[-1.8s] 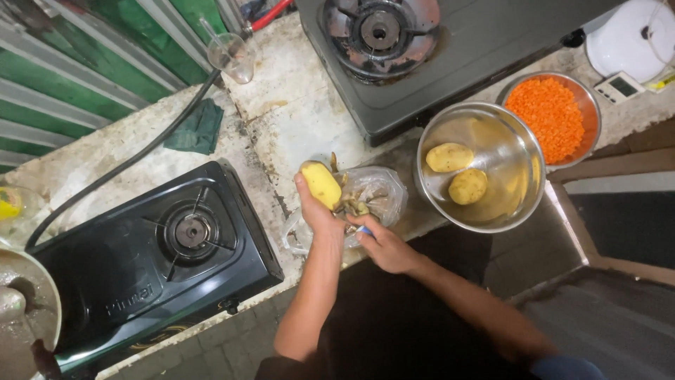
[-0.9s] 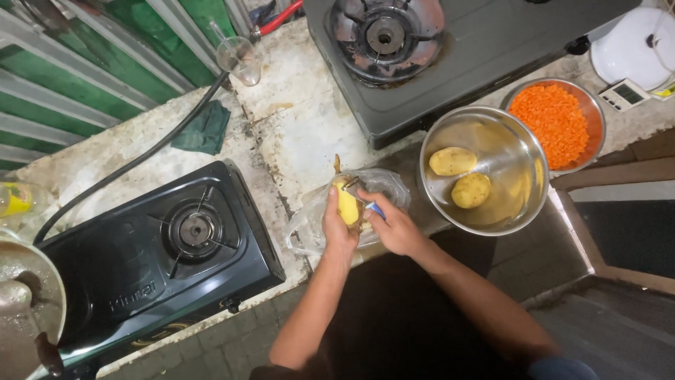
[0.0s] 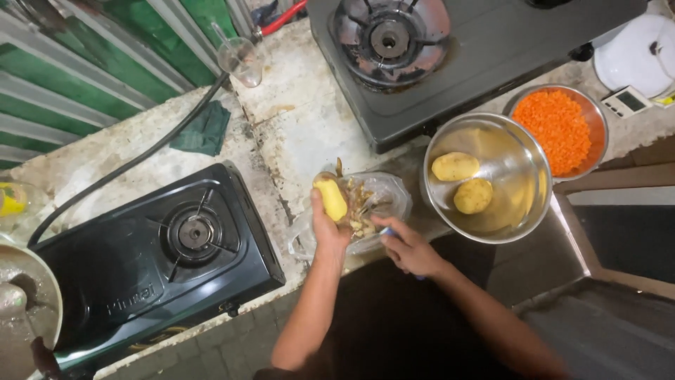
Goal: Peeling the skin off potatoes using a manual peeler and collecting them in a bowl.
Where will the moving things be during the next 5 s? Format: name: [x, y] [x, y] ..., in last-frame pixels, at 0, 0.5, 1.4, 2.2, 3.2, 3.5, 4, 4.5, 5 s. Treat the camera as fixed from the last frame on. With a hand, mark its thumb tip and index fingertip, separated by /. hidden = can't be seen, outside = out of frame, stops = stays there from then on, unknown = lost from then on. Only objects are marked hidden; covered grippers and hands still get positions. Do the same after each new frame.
partly peeled potato: [330, 197] [347, 211] [336, 205] [344, 207] [344, 205] [343, 208] [340, 214] [331, 204] [346, 206]
blue-handled peeler: [388, 233] [379, 220] [370, 235] [388, 220] [373, 228] [373, 232] [373, 238] [385, 245] [380, 216]
left hand: [311, 187]/[329, 183] [335, 192]/[348, 194] [320, 192]/[337, 189] [336, 197]/[340, 189] [330, 191]/[343, 187] [328, 195]/[341, 191] [324, 199]/[337, 195] [307, 195]/[327, 187] [333, 192]/[345, 187]
right hand: [387, 237]/[374, 222] [370, 224]/[358, 206] [355, 237]/[345, 221] [378, 224]/[369, 202] [361, 229]/[353, 214] [359, 233]/[353, 218] [360, 240]/[351, 223] [382, 250]/[367, 239] [375, 221]/[366, 202]

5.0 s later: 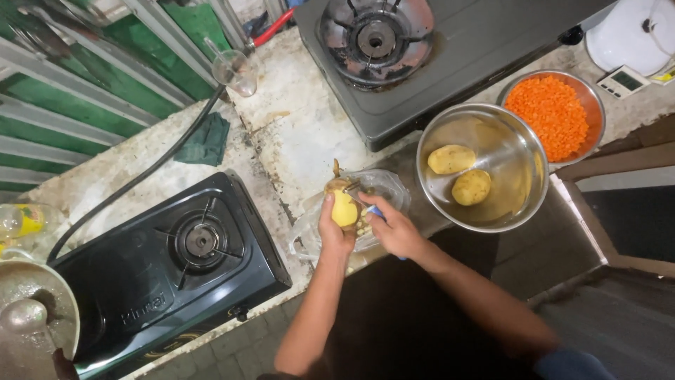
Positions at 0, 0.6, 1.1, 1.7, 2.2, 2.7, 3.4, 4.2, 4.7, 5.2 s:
partly peeled potato: [343, 204] [339, 202] [326, 190] [339, 201] [334, 199] [317, 191] [339, 203] [316, 191] [337, 201] [341, 205]
blue-handled peeler: [376, 211] [368, 223] [373, 236] [370, 205] [367, 220] [368, 236] [367, 203] [366, 236] [389, 211] [369, 214]
left hand: [329, 191]/[341, 185] [323, 194]/[334, 188] [307, 182]/[322, 173] [322, 190]/[336, 180] [318, 190]/[328, 185] [296, 183]/[310, 177] [327, 187]/[330, 185] [294, 179]/[313, 176] [323, 189]/[331, 186] [326, 190]/[330, 190]
right hand: [370, 216]/[361, 198] [359, 228]/[353, 214] [370, 242]/[354, 227] [363, 210]/[352, 190] [352, 223]/[342, 204] [364, 241]/[353, 231] [356, 207]/[347, 190] [358, 241]/[344, 225] [387, 219]/[373, 201] [362, 216]/[351, 197]

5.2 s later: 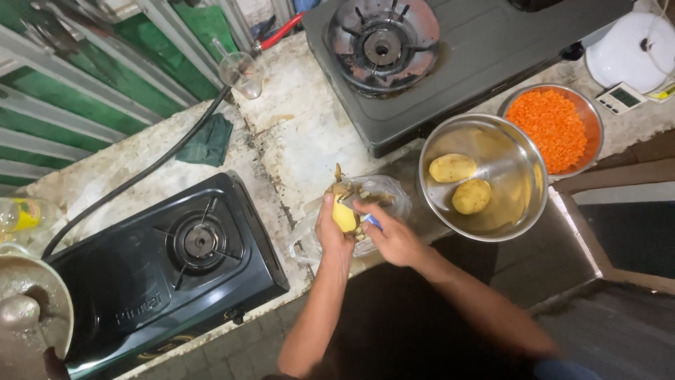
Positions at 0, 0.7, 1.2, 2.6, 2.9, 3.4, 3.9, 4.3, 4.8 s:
partly peeled potato: [343, 210] [326, 191] [339, 205] [338, 206] [326, 205] [320, 198] [341, 209] stops
blue-handled peeler: [371, 220] [368, 241] [379, 213] [368, 212] [367, 229] [385, 234] [365, 219] [367, 222] [366, 228]
left hand: [329, 194]/[333, 194] [308, 178]/[322, 174] [330, 194]/[336, 188] [325, 196]/[336, 189] [313, 197]/[325, 191] [309, 192]/[321, 188] [327, 199]/[337, 192] [324, 194]/[332, 188] [318, 193]/[334, 186]
right hand: [365, 221]/[354, 202] [353, 243]/[343, 224] [373, 220]/[363, 200] [356, 216]/[346, 195] [362, 227]/[349, 210] [383, 240]/[367, 226] [353, 223]/[342, 204] [355, 223]/[345, 206] [350, 232]/[339, 213]

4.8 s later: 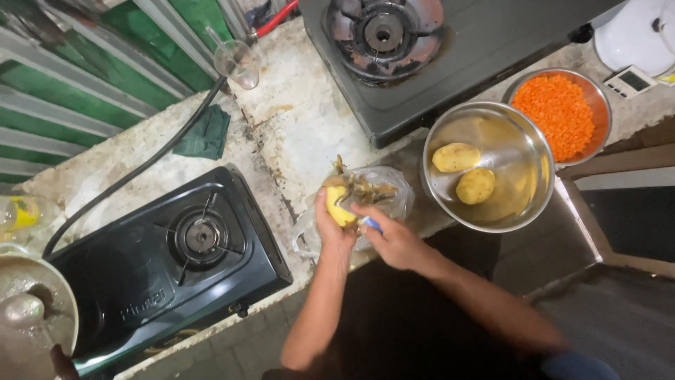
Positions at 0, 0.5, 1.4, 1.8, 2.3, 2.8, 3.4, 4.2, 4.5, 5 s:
partly peeled potato: [339, 202] [329, 196] [337, 206] [328, 196] [324, 196] [339, 202] [321, 195] [336, 221] [324, 232] [321, 225]
blue-handled peeler: [371, 223] [376, 231] [367, 214] [373, 226] [386, 210] [370, 210] [399, 221] [361, 196] [372, 175] [357, 189]
left hand: [320, 186]/[336, 179] [314, 186]/[329, 179] [321, 194]/[333, 183] [313, 191]/[326, 182] [302, 190]/[323, 174] [319, 191]/[336, 180] [330, 195]/[325, 178] [356, 242]/[348, 214] [343, 249]/[335, 221] [339, 242]/[337, 215]
right hand: [354, 227]/[343, 207] [373, 236]/[358, 220] [362, 223]/[350, 205] [367, 227]/[353, 212] [384, 216]/[369, 197] [359, 214]/[349, 197] [402, 237]/[388, 202] [340, 218]/[365, 198] [357, 191]/[380, 178] [339, 211]/[367, 194]

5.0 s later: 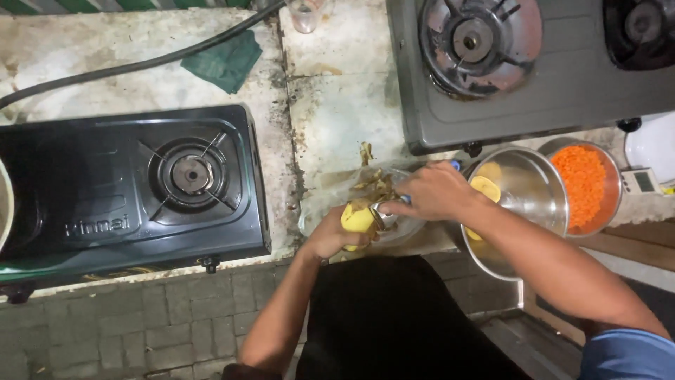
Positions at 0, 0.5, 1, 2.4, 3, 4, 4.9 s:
partly peeled potato: [358, 221] [363, 237] [370, 252] [376, 237] [383, 241] [378, 233] [380, 236]
blue-handled peeler: [407, 197] [425, 192] [426, 199] [415, 211] [433, 178] [419, 193] [420, 200]
left hand: [374, 246]/[376, 216] [370, 266]/[379, 230] [381, 288]/[389, 250] [388, 250]/[373, 221] [392, 255]/[378, 222] [392, 248]/[369, 217] [383, 249]/[368, 217]
right hand: [383, 215]/[413, 205] [401, 202]/[427, 201] [405, 214]/[427, 208] [400, 233]/[412, 218] [421, 198]/[433, 181] [406, 213]/[420, 199] [406, 222]/[421, 206]

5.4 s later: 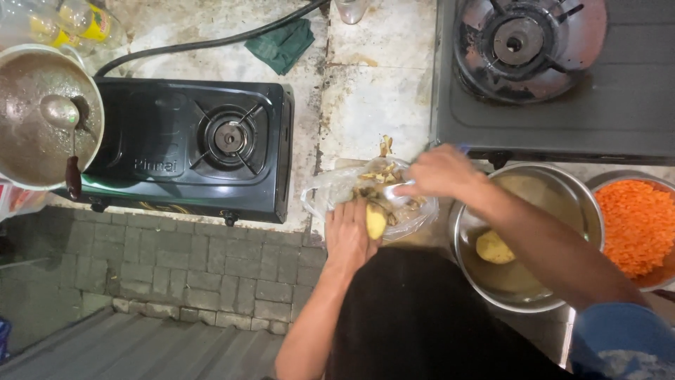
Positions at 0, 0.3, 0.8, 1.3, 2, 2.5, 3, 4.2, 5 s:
partly peeled potato: [374, 221] [371, 219] [370, 216] [368, 216] [358, 214] [360, 215] [359, 215] [367, 219] [366, 215]
blue-handled peeler: [413, 179] [418, 183] [403, 193] [411, 183] [423, 183] [398, 197] [423, 181] [412, 194] [407, 197]
left hand: [374, 238]/[362, 200] [378, 232]/[363, 197] [372, 227]/[361, 194] [366, 220]/[360, 197] [363, 212]/[347, 197] [366, 223]/[352, 195] [368, 216]/[347, 198] [382, 217]/[364, 203] [381, 232]/[358, 203]
right hand: [394, 196]/[419, 190] [396, 198]/[421, 194] [378, 203]/[403, 205] [387, 197]/[419, 192] [397, 195]/[427, 194] [372, 207]/[401, 205] [400, 195]/[429, 190] [384, 205]/[419, 209] [387, 209]/[414, 202]

